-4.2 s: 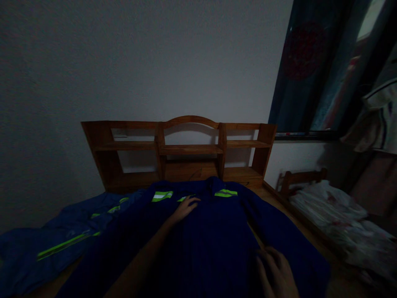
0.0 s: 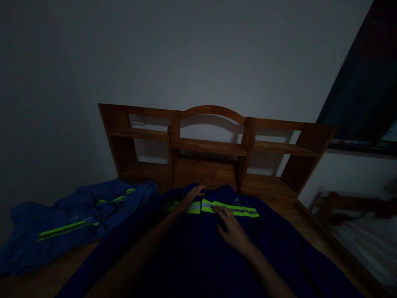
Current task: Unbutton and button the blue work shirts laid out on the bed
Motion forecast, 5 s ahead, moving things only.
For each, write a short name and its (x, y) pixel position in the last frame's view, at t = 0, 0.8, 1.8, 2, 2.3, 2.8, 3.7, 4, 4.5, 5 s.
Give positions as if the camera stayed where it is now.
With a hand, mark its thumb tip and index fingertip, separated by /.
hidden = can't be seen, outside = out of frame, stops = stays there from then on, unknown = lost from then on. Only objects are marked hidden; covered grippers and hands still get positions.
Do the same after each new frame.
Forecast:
dark blue work shirt with reflective stripe: (202, 250) (201, 251) (203, 262) (202, 264) (200, 269) (202, 270) (206, 267) (206, 267) (208, 270) (206, 271)
left hand: (201, 192)/(206, 190) (200, 222)/(202, 221) (201, 219)/(203, 218) (201, 219)/(202, 218) (202, 218)/(201, 217) (200, 218)/(199, 216) (206, 214)/(205, 211) (207, 215)/(208, 212) (210, 216)/(208, 217) (208, 218)/(206, 215)
right hand: (222, 228)/(213, 210) (215, 228)/(207, 220) (214, 227)/(204, 218) (213, 226)/(205, 218) (210, 224)/(203, 218) (211, 218)/(206, 212) (213, 216)/(209, 211) (213, 215)/(211, 212) (211, 220)/(211, 216) (212, 221)/(211, 218)

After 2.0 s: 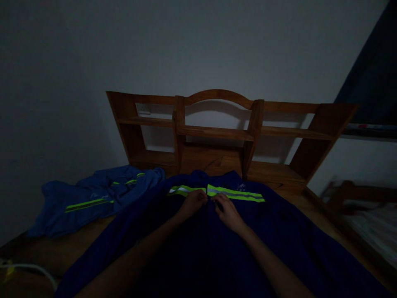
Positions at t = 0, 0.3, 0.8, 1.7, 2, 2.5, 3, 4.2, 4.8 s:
left hand: (206, 200)/(207, 199) (208, 199)/(206, 199) (206, 199)/(205, 197) (211, 195)/(211, 192) (212, 195)/(213, 193) (215, 196)/(213, 198) (213, 199)/(211, 196) stops
right hand: (218, 206)/(210, 199) (215, 204)/(208, 199) (216, 199)/(211, 193) (218, 196)/(214, 192) (217, 196)/(216, 193) (216, 200)/(216, 197) (217, 201)/(216, 199) (218, 200)/(212, 196) (219, 199)/(215, 194)

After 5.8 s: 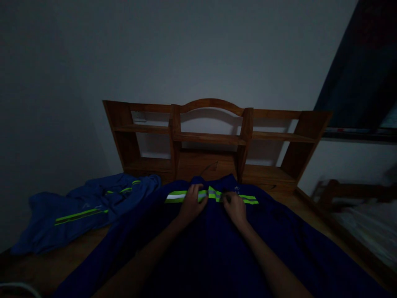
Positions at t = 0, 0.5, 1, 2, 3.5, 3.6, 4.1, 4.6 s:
dark blue work shirt with reflective stripe: (209, 241) (205, 247) (210, 217) (211, 224) (210, 231) stops
left hand: (205, 196)/(203, 186) (148, 190)/(149, 186) unknown

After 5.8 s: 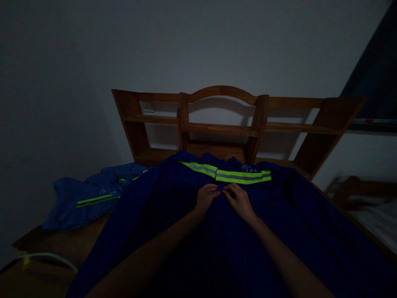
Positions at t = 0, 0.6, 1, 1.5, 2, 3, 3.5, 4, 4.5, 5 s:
dark blue work shirt with reflective stripe: (219, 223) (219, 223) (219, 224) (219, 224) (221, 226) (221, 227) (223, 228) (223, 228) (226, 227) (223, 230)
left hand: (222, 193)/(218, 187) (222, 194)/(218, 188) (222, 194)/(218, 188) (222, 191)/(219, 188) (223, 219)/(221, 215) (218, 213)/(218, 210) (222, 218)/(223, 214) (222, 217)/(227, 204) (224, 208)/(226, 203) (223, 212)/(223, 209)
right hand: (226, 191)/(223, 189) (225, 193)/(221, 188) (224, 193)/(222, 187) (225, 194)/(221, 187) (227, 193)/(229, 176) (227, 185)/(224, 175) (233, 215)/(228, 223) (235, 215)/(225, 218) (230, 206)/(227, 207) (227, 212)/(226, 211)

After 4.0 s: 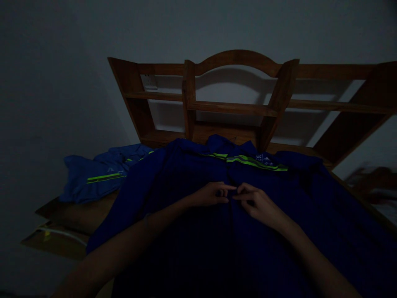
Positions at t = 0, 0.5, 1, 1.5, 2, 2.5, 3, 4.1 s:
left hand: (230, 202)/(236, 189) (233, 193)/(235, 188) (231, 197)/(231, 194) (231, 203)/(229, 199) (233, 199)/(229, 199) (231, 199)/(228, 198) (230, 201)/(223, 198) (231, 205)/(229, 195)
right hand: (244, 201)/(233, 203) (240, 192)/(236, 192) (236, 197)/(235, 196) (234, 203)/(234, 200) (233, 206)/(233, 201) (233, 207)/(232, 201) (233, 207)/(231, 200) (236, 200)/(235, 201)

